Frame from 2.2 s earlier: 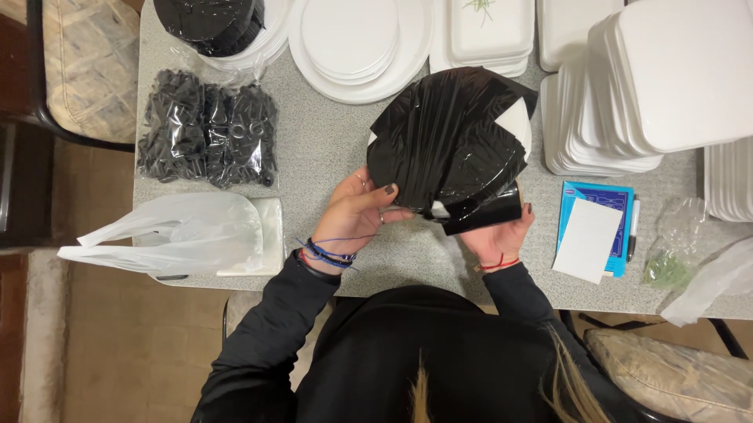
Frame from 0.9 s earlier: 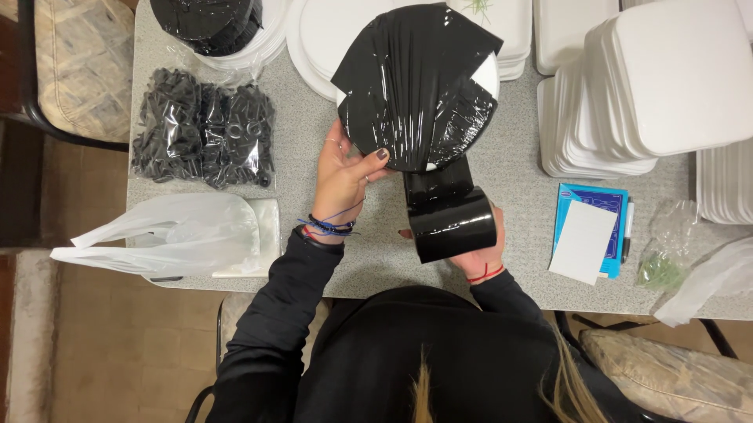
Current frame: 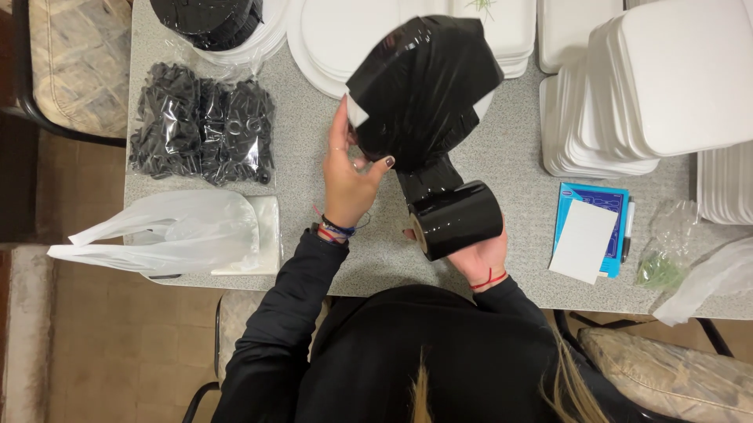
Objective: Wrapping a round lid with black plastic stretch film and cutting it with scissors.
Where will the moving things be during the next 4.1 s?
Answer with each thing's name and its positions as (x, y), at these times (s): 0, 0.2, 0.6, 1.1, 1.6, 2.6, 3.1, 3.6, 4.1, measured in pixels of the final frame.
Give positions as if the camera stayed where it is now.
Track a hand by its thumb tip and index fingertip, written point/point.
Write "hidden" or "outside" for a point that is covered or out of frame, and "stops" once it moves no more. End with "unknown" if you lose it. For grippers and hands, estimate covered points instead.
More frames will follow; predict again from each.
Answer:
round white lid wrapped in black film: (424, 92) (437, 112) (462, 187) (460, 193) (453, 189) (418, 172) (415, 151) (402, 132) (396, 126)
roll of black stretch film: (456, 220) (462, 221) (473, 239) (464, 241) (450, 228) (440, 200) (432, 179) (431, 195) (415, 210)
left hand: (390, 159)/(343, 97) (391, 168)/(358, 110) (375, 190)/(396, 170) (381, 221)/(415, 198) (392, 223)/(414, 193) (402, 234)/(393, 203) (400, 213)/(387, 190) (391, 190)/(378, 166) (391, 181)/(379, 160)
right hand: (486, 198)/(447, 184) (489, 196)/(452, 185) (499, 197)/(472, 182) (493, 201)/(468, 189) (487, 206)/(460, 188) (439, 203)/(470, 169) (423, 198)/(485, 146) (428, 211)/(463, 147) (410, 220)/(434, 159)

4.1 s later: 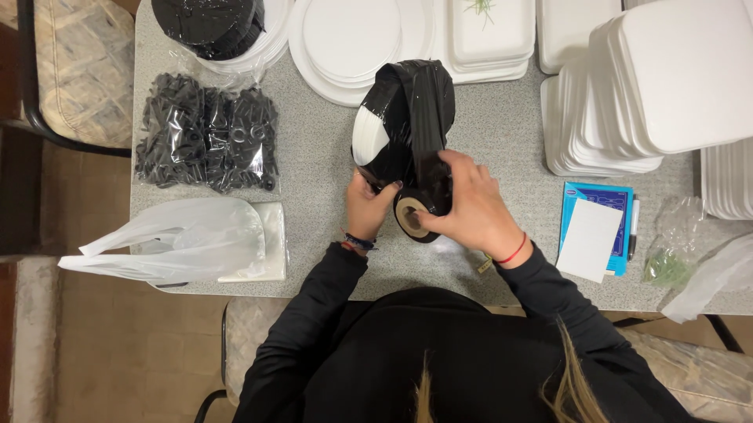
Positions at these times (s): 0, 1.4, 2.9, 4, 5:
round white lid wrapped in black film: (401, 127) (403, 140) (413, 140) (434, 155) (451, 146)
left hand: (397, 181)/(384, 161) (398, 190)/(390, 172) (400, 179)/(401, 166) (415, 191)/(414, 176) (418, 232)/(402, 195)
right hand: (419, 219)/(441, 158) (402, 222)/(424, 167) (442, 170)/(449, 145) (436, 118)/(427, 86) (448, 145)/(437, 90)

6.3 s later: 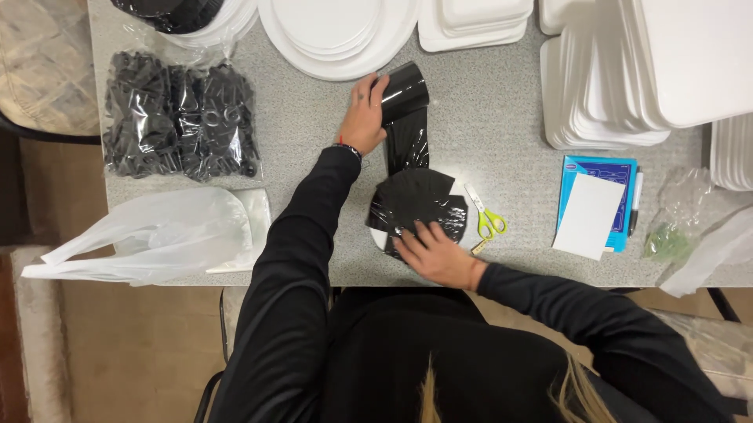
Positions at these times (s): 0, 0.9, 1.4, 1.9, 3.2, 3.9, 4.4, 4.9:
round white lid wrapped in black film: (418, 214) (402, 216) (388, 207) (358, 182) (351, 185) (362, 182) stops
roll of black stretch film: (400, 92) (402, 96) (429, 86) (498, 147) (495, 153) (495, 153) (480, 158) (496, 150)
scissors with yellow-green handles: (485, 214) (485, 214) (485, 214) (485, 214) (485, 214) (485, 214) (496, 222) (503, 233)
left hand: (377, 127)/(384, 76) (379, 119)/(383, 62) (438, 227)/(437, 192) (391, 220)/(407, 218) (386, 207)/(360, 171) (384, 195)/(369, 166) (477, 147)/(512, 144) (488, 145)/(514, 138)
right hand: (415, 259)/(397, 238) (417, 115)/(405, 53) (428, 120)/(439, 71) (478, 160)/(518, 147) (351, 149)/(333, 135) (490, 238)/(508, 236) (498, 237)/(511, 233) (508, 247)/(517, 241)

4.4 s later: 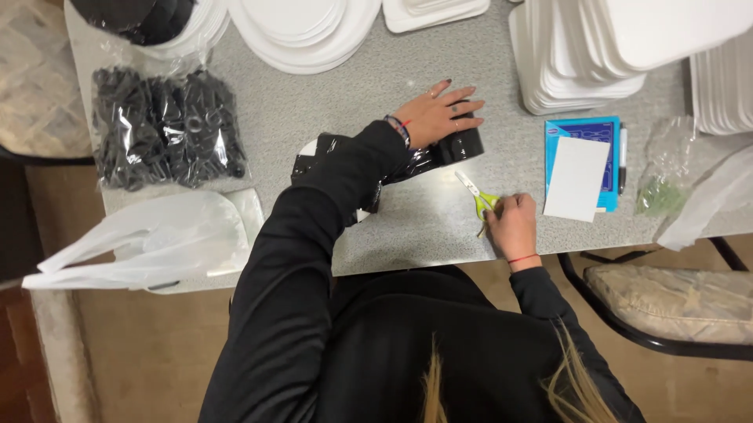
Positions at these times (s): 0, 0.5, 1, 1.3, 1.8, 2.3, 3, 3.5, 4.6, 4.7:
roll of black stretch film: (458, 136) (474, 126) (473, 123) (472, 121) (472, 120) (472, 120) (476, 119) (477, 118) stops
scissors with yellow-green handles: (480, 197) (485, 208) (465, 205) (456, 188) (454, 184) (453, 179) (454, 176) (456, 175) (458, 187) (457, 183)
left hand: (449, 125)/(481, 116) (460, 122)/(484, 111) (449, 123)/(487, 108) (447, 123)/(485, 108) (447, 121)/(485, 107) (448, 120)/(485, 107) (450, 121)/(487, 106) (451, 120)/(487, 107) (456, 123)/(470, 72) (453, 120)/(445, 70)
right hand: (487, 213)/(500, 207) (497, 222)/(505, 214) (467, 216)/(470, 226) (452, 197)/(456, 210) (448, 192)/(459, 210) (445, 184)/(456, 203) (447, 182)/(455, 200) (447, 181)/(459, 200) (458, 201)/(457, 210) (456, 194)/(455, 204)

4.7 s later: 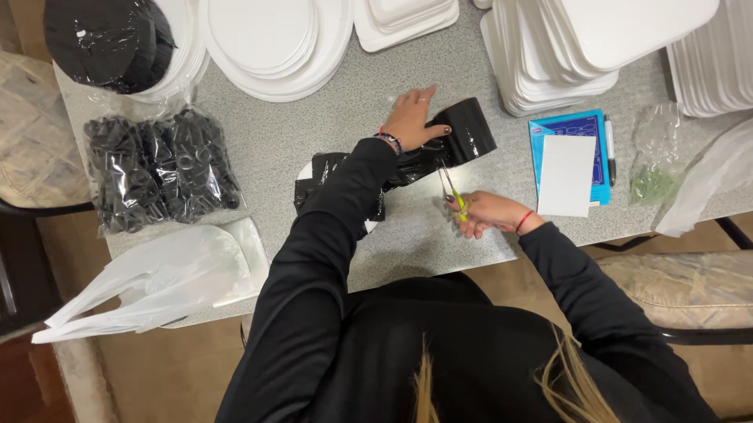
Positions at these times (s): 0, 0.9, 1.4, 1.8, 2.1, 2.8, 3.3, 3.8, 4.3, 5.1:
roll of black stretch film: (468, 129) (468, 129) (468, 129) (468, 129) (468, 129) (468, 129) (468, 129) (468, 129) (468, 129) (439, 130)
scissors with yellow-green handles: (455, 195) (463, 198) (463, 194) (462, 189) (459, 184) (452, 177) (452, 176) (451, 175) (451, 194) (452, 202)
left hand: (448, 133)/(437, 84) (437, 162)/(433, 153) (438, 170)/(441, 143) (439, 169)/(442, 137) (437, 170)/(442, 138) (435, 175)/(442, 151) (430, 180)/(442, 162) (428, 183)/(438, 170) (424, 172)/(432, 159) (425, 160)/(426, 150)
right hand: (455, 206)/(455, 216) (469, 213)/(465, 218) (466, 208)/(466, 216) (462, 202)/(459, 210) (462, 201)/(453, 203) (448, 184)/(451, 196) (445, 176)/(455, 192) (447, 175)/(457, 191) (456, 208)/(470, 197) (410, 164)/(439, 123)

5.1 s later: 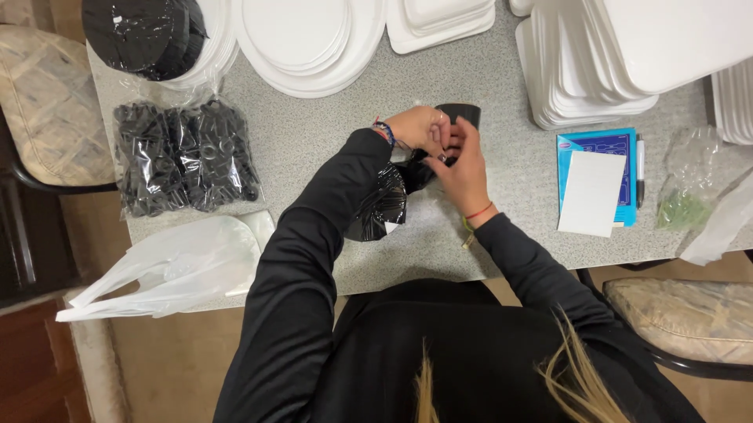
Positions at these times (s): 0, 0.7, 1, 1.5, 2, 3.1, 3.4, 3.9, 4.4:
roll of black stretch film: (459, 126) (483, 134) (485, 133) (483, 118) (491, 113) stops
left hand: (441, 156)/(442, 146) (444, 149)/(445, 136) (441, 153)/(443, 139) (443, 153)/(444, 139) (444, 162)/(441, 130) (444, 169)/(444, 162) (448, 163)/(447, 161) (448, 152)/(447, 152) (447, 147)/(446, 146)
right hand: (426, 159)/(458, 119) (470, 175)/(466, 135) (492, 150)/(478, 125) (495, 117)/(495, 84) (462, 169)/(475, 172) (481, 185)/(477, 169) (484, 182)/(480, 174) (495, 190)/(492, 185) (491, 160)/(479, 160)

